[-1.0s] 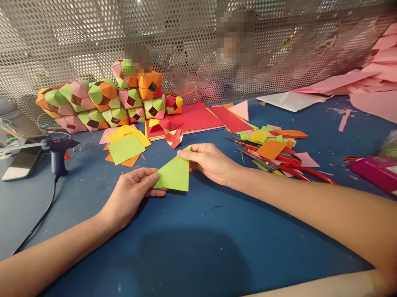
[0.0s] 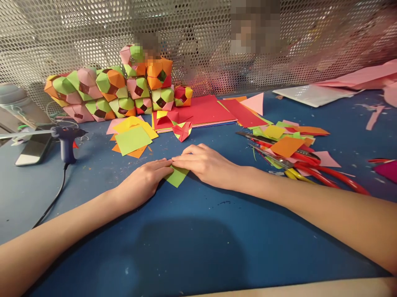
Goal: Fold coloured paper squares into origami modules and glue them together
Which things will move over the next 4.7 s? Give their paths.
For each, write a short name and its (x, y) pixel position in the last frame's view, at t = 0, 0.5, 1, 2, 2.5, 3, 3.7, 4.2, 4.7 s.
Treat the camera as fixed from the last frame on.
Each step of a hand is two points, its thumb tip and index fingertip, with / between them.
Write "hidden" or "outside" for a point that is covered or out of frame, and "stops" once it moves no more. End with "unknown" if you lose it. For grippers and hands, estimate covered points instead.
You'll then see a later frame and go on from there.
green paper square: (177, 175) (176, 170) (176, 172) (181, 177) (177, 184) (166, 190) stops
left hand: (161, 174)/(178, 172) (147, 177)/(154, 178) (160, 165)/(163, 167) (163, 164)/(161, 160) (154, 169)/(157, 170) (150, 170)/(158, 171) stops
right hand: (186, 165)/(172, 164) (211, 159)/(207, 169) (182, 172)/(175, 154) (184, 165)/(181, 137) (185, 171)/(179, 169) (180, 199)/(169, 197) (181, 202)/(172, 204) (180, 206)/(172, 208) (181, 206)/(172, 208)

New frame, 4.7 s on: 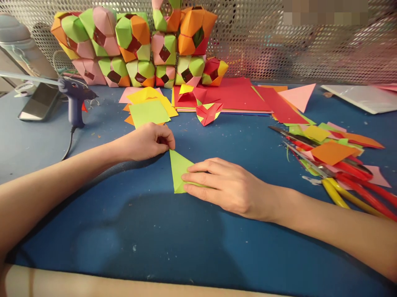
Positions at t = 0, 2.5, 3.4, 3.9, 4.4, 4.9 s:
green paper square: (180, 172) (196, 170) (187, 170) (183, 167) (187, 167) (189, 166)
left hand: (166, 149)/(173, 152) (177, 185)/(191, 185) (185, 195)/(186, 198) (187, 196)/(186, 201) (183, 192)/(187, 194) (184, 188)/(196, 186)

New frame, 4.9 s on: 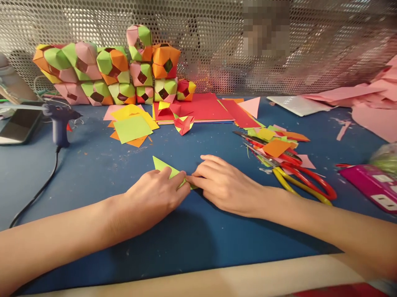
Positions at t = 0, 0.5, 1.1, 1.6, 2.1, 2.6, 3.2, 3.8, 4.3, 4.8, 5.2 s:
green paper square: (172, 172) (174, 182) (176, 178) (184, 167) (185, 160) (189, 173) (189, 177) (191, 181) (198, 188) (201, 191) (201, 192)
left hand: (170, 192)/(181, 189) (152, 171)/(158, 172) (174, 162)/(177, 156) (183, 163)/(181, 152) (174, 153)/(167, 136) (182, 163)/(176, 144) (186, 171)/(186, 160) (183, 171)/(185, 160) (190, 169)/(196, 162) (196, 173)/(194, 183) (196, 175)/(194, 185)
right hand: (203, 184)/(192, 183) (197, 190)/(190, 183) (202, 167)/(198, 172) (200, 166)/(197, 171) (208, 153)/(205, 162) (200, 162)/(195, 163) (198, 165)/(194, 165) (203, 163)/(201, 170) (206, 165)/(208, 165) (207, 170)/(208, 175) (205, 168)/(205, 174)

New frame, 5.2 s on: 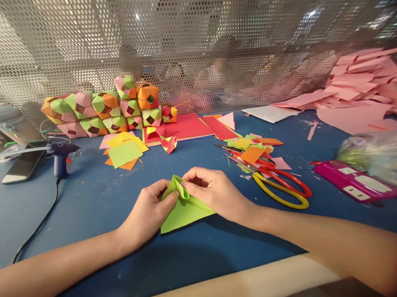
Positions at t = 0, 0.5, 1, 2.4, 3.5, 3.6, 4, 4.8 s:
green paper square: (182, 206) (181, 208) (182, 207) (185, 214) (183, 206) (183, 206) (183, 207) (186, 202)
left hand: (178, 192)/(178, 201) (178, 192)/(177, 201) (178, 193)/(170, 203) (187, 197)/(188, 202) (181, 192)/(188, 188) (181, 191)/(188, 187) (179, 192)/(187, 188) (175, 195)/(187, 187)
right hand: (182, 184)/(185, 189) (187, 190)/(189, 193) (185, 189)/(190, 194) (195, 196)/(185, 201) (189, 195)/(187, 191) (189, 195)/(187, 192) (188, 192)/(185, 193) (193, 187)/(192, 192)

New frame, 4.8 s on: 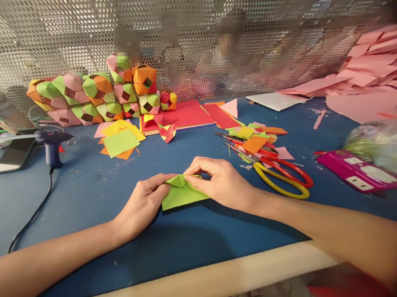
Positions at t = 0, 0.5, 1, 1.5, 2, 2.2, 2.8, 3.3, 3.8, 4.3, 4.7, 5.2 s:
green paper square: (182, 192) (183, 196) (184, 199) (180, 200) (179, 200) (180, 205) (175, 191) (175, 192) (177, 200) (179, 200) (181, 201) (181, 203)
left hand: (171, 185)/(184, 177) (174, 184)/(185, 177) (180, 186)/(185, 178) (177, 184)/(182, 187) (173, 189)/(176, 192) (174, 192)/(174, 197) (167, 183)/(164, 182) (166, 186)/(163, 185) (169, 191)/(166, 189) (170, 190)/(168, 190) (171, 191)/(169, 191) (172, 192)/(169, 190)
right hand: (190, 177)/(188, 182) (191, 178)/(193, 185) (190, 180)/(191, 188) (188, 181)/(186, 185) (185, 179)/(184, 184) (185, 183)/(187, 191) (184, 180)/(187, 179) (179, 182)/(183, 179) (188, 186)/(181, 191) (178, 185)/(175, 179) (178, 185)/(177, 187) (175, 188)/(178, 188)

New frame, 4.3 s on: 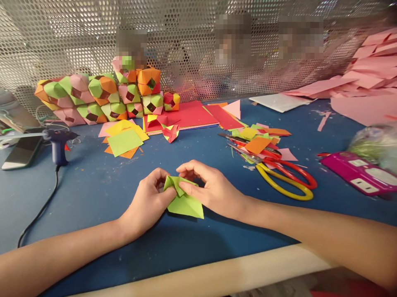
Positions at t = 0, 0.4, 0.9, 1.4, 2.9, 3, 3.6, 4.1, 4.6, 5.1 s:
green paper square: (183, 198) (184, 200) (185, 201) (186, 204) (183, 191) (183, 191) (191, 207) (180, 187) (177, 179) (175, 184)
left hand: (173, 188)/(172, 188) (174, 190)/(172, 189) (176, 190)/(173, 189) (178, 192)/(175, 190) (171, 184)/(166, 185) (170, 184)/(166, 185) (176, 193)/(175, 196) (170, 181)/(167, 181) stops
right hand: (182, 184)/(179, 178) (182, 184)/(180, 186) (179, 187)/(182, 187) (183, 186)/(186, 190) (185, 179)/(186, 184) (186, 177)/(185, 184) (180, 189)/(179, 191) (185, 177)/(186, 177) (185, 179)/(189, 170) (191, 177)/(188, 183)

